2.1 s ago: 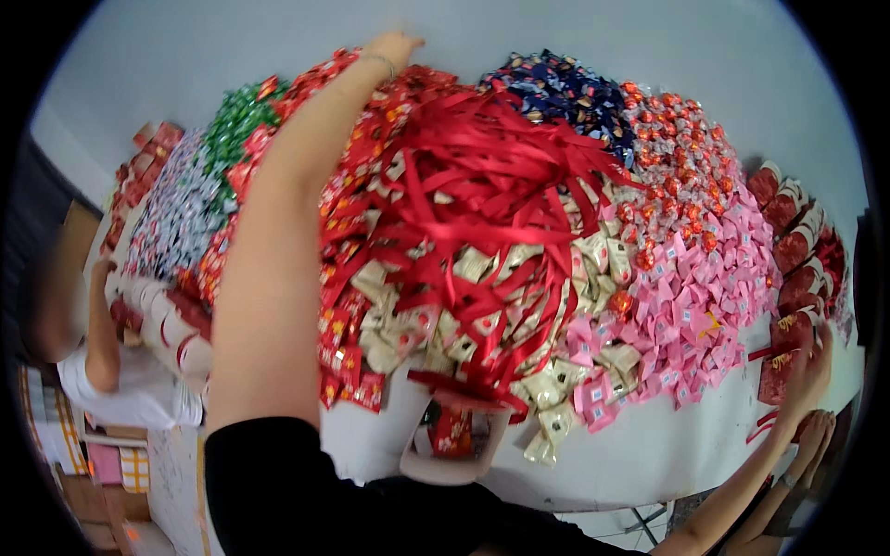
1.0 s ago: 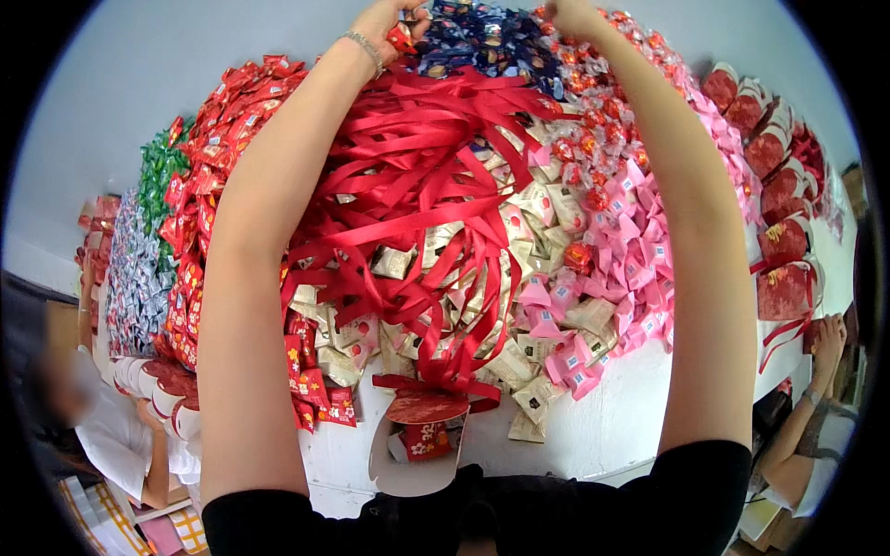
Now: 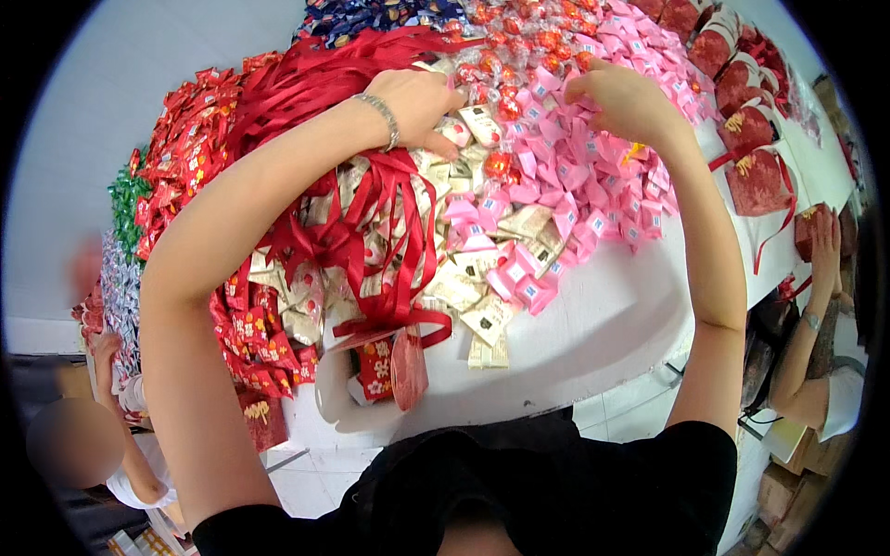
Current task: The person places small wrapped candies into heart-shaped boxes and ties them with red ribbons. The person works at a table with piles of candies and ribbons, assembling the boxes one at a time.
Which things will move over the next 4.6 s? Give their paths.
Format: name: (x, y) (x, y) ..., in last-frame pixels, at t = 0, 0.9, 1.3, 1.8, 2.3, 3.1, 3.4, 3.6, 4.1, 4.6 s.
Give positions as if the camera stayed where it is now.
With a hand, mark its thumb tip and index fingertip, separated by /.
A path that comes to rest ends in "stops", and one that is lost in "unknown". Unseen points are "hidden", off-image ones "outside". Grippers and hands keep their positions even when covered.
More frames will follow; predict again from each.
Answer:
red heart-shaped gift box: (373, 375) (373, 375) (377, 386) (335, 380) (352, 393) (351, 418) (351, 419) (351, 421) (349, 431) (346, 435)
red satin ribbon: hidden hidden hidden (406, 373) (403, 355) (366, 415) (367, 416) (366, 417) (363, 413) (357, 407)
cream candy packet: (453, 132) (351, 349) hidden hidden hidden hidden hidden hidden hidden hidden
pink wrapped candy: hidden (543, 131) (342, 437) hidden hidden hidden hidden hidden hidden hidden
dark blue wrapped candy: hidden (313, 345) (326, 372) hidden hidden hidden hidden hidden hidden hidden
left hand: (449, 157)/(443, 112) (344, 353)/(342, 332) (353, 382)/(334, 331) (327, 415)/(319, 408) (331, 437)/(325, 432) (332, 406)/(346, 389) (333, 405)/(349, 391) (339, 407)/(354, 399) (350, 415)/(360, 407) (342, 403)/(356, 400)
right hand: (599, 120)/(573, 95) (568, 94)/(554, 78) (357, 353)/(325, 362) (421, 345)/(402, 344) (413, 354)/(409, 346) (381, 426)/(377, 422) (381, 425)/(379, 421) (375, 424)/(374, 421) (370, 420)/(365, 418) (366, 419)/(362, 414)

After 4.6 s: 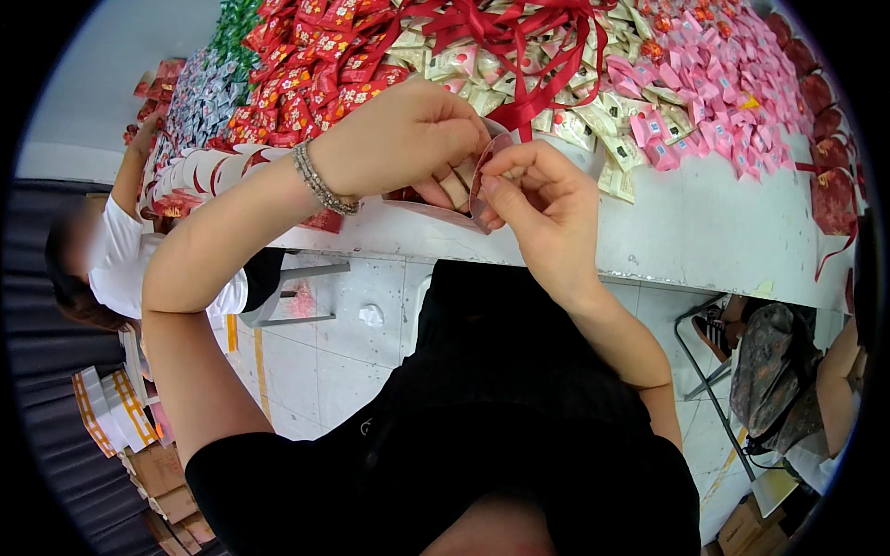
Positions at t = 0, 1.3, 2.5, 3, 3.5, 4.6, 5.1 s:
red heart-shaped gift box: (459, 183) (434, 180) (421, 195) (423, 170) (837, 240) (834, 254) (834, 254)
red heart-shaped gift box: (323, 218) (323, 218) (323, 218) (323, 218) (326, 197) (569, 147) (569, 147)
red satin ribbon: (484, 161) (427, 110) (418, 165) (335, 104) (801, 192) hidden (823, 297)
left hand: (474, 145)/(481, 160) (371, 84)/(369, 72) (390, 134)/(392, 142) (217, 69)/(225, 64) (290, 227)/(293, 208) outside outside
right hand: (488, 180)/(485, 173) (418, 89)/(405, 35) (429, 159)/(422, 118) (433, 188)/(428, 105) unknown

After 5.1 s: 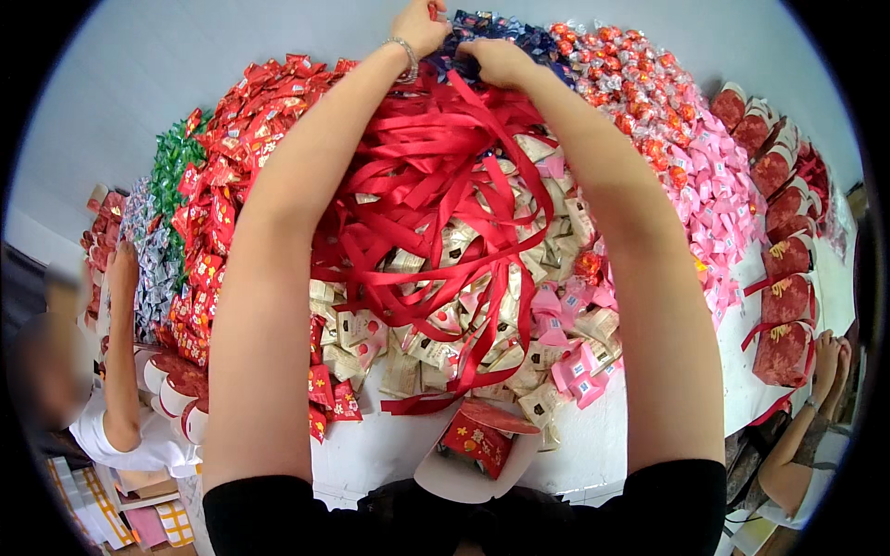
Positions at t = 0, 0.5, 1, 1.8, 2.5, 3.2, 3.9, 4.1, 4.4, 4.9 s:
red heart-shaped gift box: (477, 450) (477, 450) (477, 450) (477, 450) (477, 450) (472, 464) (460, 465) (445, 494) (455, 511) (483, 508)
red satin ribbon: hidden hidden hidden hidden hidden hidden hidden hidden (430, 426) (604, 455)
cream candy packet: hidden hidden hidden hidden (548, 171) hidden hidden (317, 217) (389, 228) hidden
pink wrapped candy: hidden hidden hidden hidden (717, 256) (436, 492) (429, 479) (414, 504) (426, 513) hidden
dark blue wrapped candy: (466, 61) (507, 89) (563, 135) hidden hidden hidden hidden (202, 264) (328, 387) (486, 482)
round orange foil candy: hidden hidden hidden (588, 122) (681, 256) hidden hidden hidden hidden hidden
left hand: (446, 22)/(433, 12) (502, 32)/(498, 24) (546, 148)/(559, 139) (524, 102)/(539, 82) (539, 184)/(557, 149) (464, 109)/(448, 86) (204, 149)/(231, 150) (219, 221)/(246, 208) (248, 200)/(281, 187) (466, 480)/(496, 466)
right hand: (485, 67)/(463, 50) (586, 55)/(588, 46) (617, 36)/(611, 34) (568, 143)/(558, 100) (731, 178)/(676, 129) (470, 490)/(528, 415) (461, 484)/(517, 419) (452, 499)/(487, 434) (451, 416)/(411, 327) (676, 405)/(675, 380)

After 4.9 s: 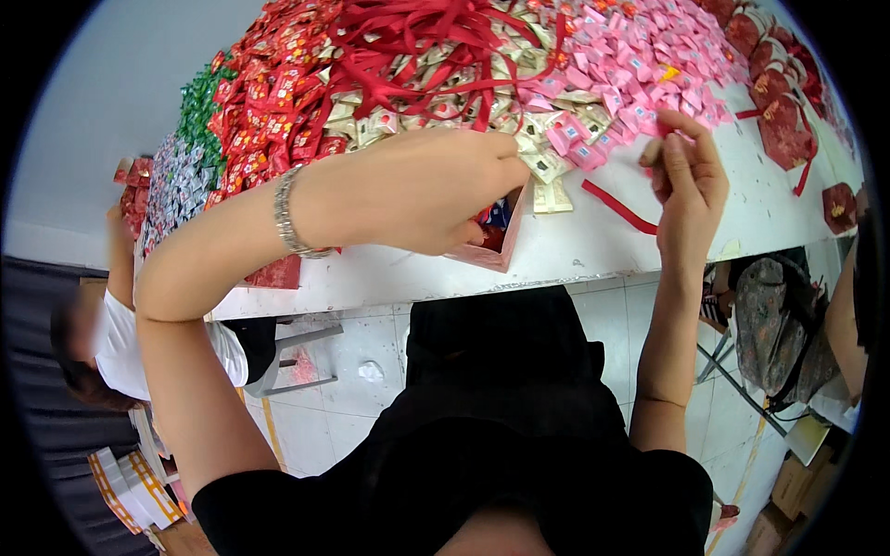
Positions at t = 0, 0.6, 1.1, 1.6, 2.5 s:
red heart-shaped gift box: (494, 229) (490, 250) (488, 199) (483, 215) (491, 219)
red satin ribbon: (622, 208) (634, 153) (604, 240) (553, 217) (511, 214)
left hand: (475, 219)/(501, 190) (612, 234)/(576, 232) (495, 227)/(466, 215) (477, 258)/(465, 242) (483, 194)/(489, 205)
right hand: (668, 133)/(655, 108) (721, 109)/(693, 55) (692, 177)/(699, 119) (565, 222)/(546, 197) (518, 244)/(502, 225)

